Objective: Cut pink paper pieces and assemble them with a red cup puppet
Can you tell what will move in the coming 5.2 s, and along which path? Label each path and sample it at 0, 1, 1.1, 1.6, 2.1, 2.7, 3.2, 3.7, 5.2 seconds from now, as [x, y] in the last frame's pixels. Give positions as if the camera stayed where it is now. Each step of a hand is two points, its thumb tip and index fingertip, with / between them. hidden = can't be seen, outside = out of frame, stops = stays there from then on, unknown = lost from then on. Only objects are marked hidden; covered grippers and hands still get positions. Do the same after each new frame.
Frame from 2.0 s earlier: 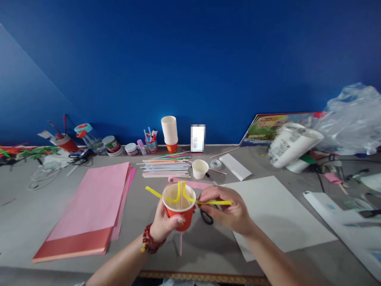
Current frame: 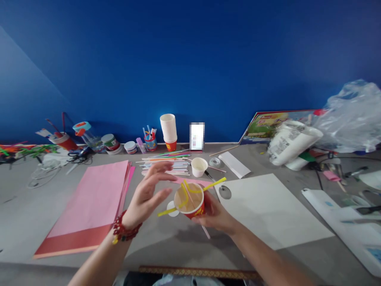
red paper cup puppet with yellow straws: [192, 203] [193, 209] [193, 209] [193, 209] [194, 209] [194, 209] [193, 211] [193, 208] [191, 206]
left hand: [173, 186]/[180, 179] [187, 195]/[199, 200] [189, 197]/[198, 200] [192, 197]/[195, 201] [191, 198]/[198, 202] [191, 197]/[195, 198] [187, 200]/[192, 208] [189, 199]/[191, 206] [190, 184]/[187, 183]
right hand: [194, 222]/[188, 193] [189, 224]/[184, 193] [189, 224]/[185, 193] [187, 221]/[185, 197] [188, 226]/[184, 193] [188, 223]/[183, 200] [190, 228]/[185, 199] [188, 223]/[185, 194] [189, 223]/[185, 203]

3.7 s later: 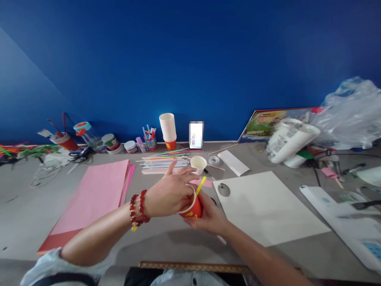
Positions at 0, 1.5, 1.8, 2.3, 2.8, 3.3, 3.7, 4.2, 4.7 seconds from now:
red paper cup puppet with yellow straws: [191, 205] [189, 202] [192, 201] [192, 200] [192, 199] [195, 196] [196, 195] [186, 199] [191, 214]
left hand: [188, 196]/[189, 203] [188, 181]/[185, 181] [189, 184]/[189, 171] [193, 177]/[196, 177] [192, 180]/[194, 178] [180, 176]/[185, 175] [181, 196]/[186, 174] [177, 197]/[178, 173] [183, 207]/[186, 186]
right hand: [187, 219]/[184, 191] [187, 219]/[184, 200] [188, 215]/[185, 197] [188, 216]/[184, 200] [189, 214]/[185, 196] [192, 208]/[187, 194] [192, 207]/[188, 187] [256, 193]/[214, 171] [185, 189]/[185, 198]

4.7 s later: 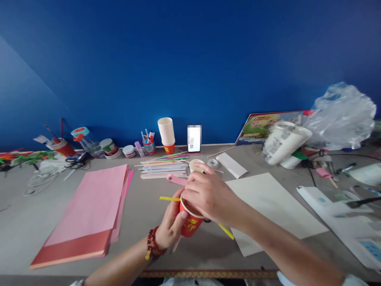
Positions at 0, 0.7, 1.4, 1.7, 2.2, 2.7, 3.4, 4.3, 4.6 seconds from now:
red paper cup puppet with yellow straws: [191, 218] [185, 217] [184, 219] [190, 227] [191, 229] [188, 225] [180, 210] [184, 217] [184, 217]
left hand: [183, 211]/[185, 190] [192, 226]/[185, 194] [170, 193]/[185, 189] [170, 209]/[196, 205] [172, 212]/[198, 207] [167, 202]/[189, 200] [164, 200]/[177, 186] [171, 206]/[183, 199] [169, 202]/[179, 196]
right hand: [185, 192]/[185, 202] [183, 200]/[186, 207] [183, 197]/[185, 206] [182, 197]/[175, 194] [183, 207]/[181, 208] [178, 191]/[174, 190] [200, 207]/[199, 199] [189, 202]/[191, 203] [187, 200]/[185, 194]

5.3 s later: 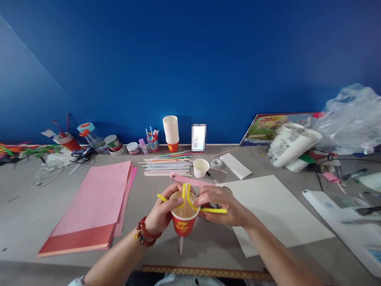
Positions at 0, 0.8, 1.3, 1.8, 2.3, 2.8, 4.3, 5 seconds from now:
red paper cup puppet with yellow straws: [185, 214] [184, 223] [185, 216] [184, 212] [185, 212] [187, 218] [190, 227] [180, 213]
left hand: [183, 199]/[187, 192] [191, 206]/[192, 206] [186, 199]/[188, 195] [184, 195]/[186, 192] [175, 201]/[188, 187] [188, 230]/[190, 192] [173, 235]/[196, 203] [175, 224]/[182, 182]
right hand: [200, 215]/[197, 209] [199, 221]/[195, 223] [200, 220]/[194, 209] [198, 212]/[199, 208] [200, 205]/[202, 206] [202, 208]/[208, 207] [169, 195]/[165, 198] [195, 205]/[198, 208]

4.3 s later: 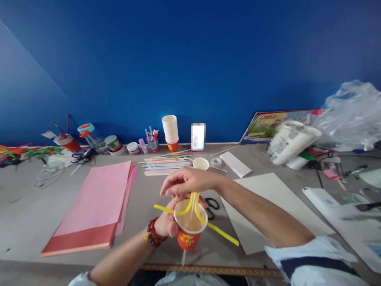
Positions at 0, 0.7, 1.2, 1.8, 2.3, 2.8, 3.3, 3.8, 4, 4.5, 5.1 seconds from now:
red paper cup puppet with yellow straws: [190, 225] [179, 211] [177, 212] [176, 209] [179, 214] [183, 214] [181, 214] [185, 216] [178, 213] stops
left hand: [173, 232]/[196, 201] [175, 222]/[181, 181] [171, 219]/[178, 182] [177, 229]/[176, 181] [174, 227]/[182, 177] [189, 233]/[185, 177] [183, 222]/[183, 173] [189, 232]/[187, 176] [174, 217]/[179, 170] [172, 214]/[178, 170] [171, 213]/[178, 170]
right hand: [168, 193]/[164, 197] [194, 203]/[198, 206] [195, 203]/[202, 210] [194, 198]/[198, 211] [204, 191]/[197, 188] [181, 198]/[190, 199] [185, 200]/[189, 199] [185, 206]/[192, 208] [193, 198]/[189, 197] [196, 208]/[198, 204] [195, 209]/[195, 204]

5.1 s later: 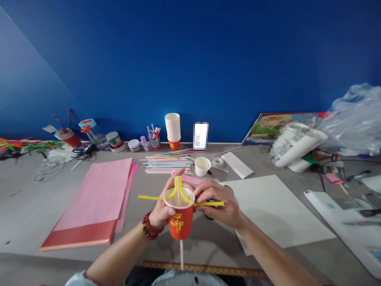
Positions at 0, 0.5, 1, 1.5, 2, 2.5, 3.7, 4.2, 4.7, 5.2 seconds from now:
red paper cup puppet with yellow straws: [180, 213] [185, 221] [186, 224] [182, 218] [180, 218] [181, 218] [189, 203] [199, 198] [198, 202] [199, 207]
left hand: [174, 212]/[181, 169] [186, 227]/[192, 176] [185, 227]/[193, 177] [177, 217]/[186, 172] [172, 217]/[186, 173] [176, 221]/[187, 173] [182, 208]/[183, 174] [181, 191]/[180, 184] [186, 189]/[192, 194] [196, 197]/[191, 200]
right hand: [198, 209]/[198, 205] [198, 214]/[198, 216] [191, 208]/[192, 207] [200, 215]/[199, 209] [201, 217]/[202, 214] [204, 214]/[201, 209] [188, 210]/[191, 186] [198, 201]/[200, 182] [200, 208]/[197, 184] [202, 219]/[197, 190]

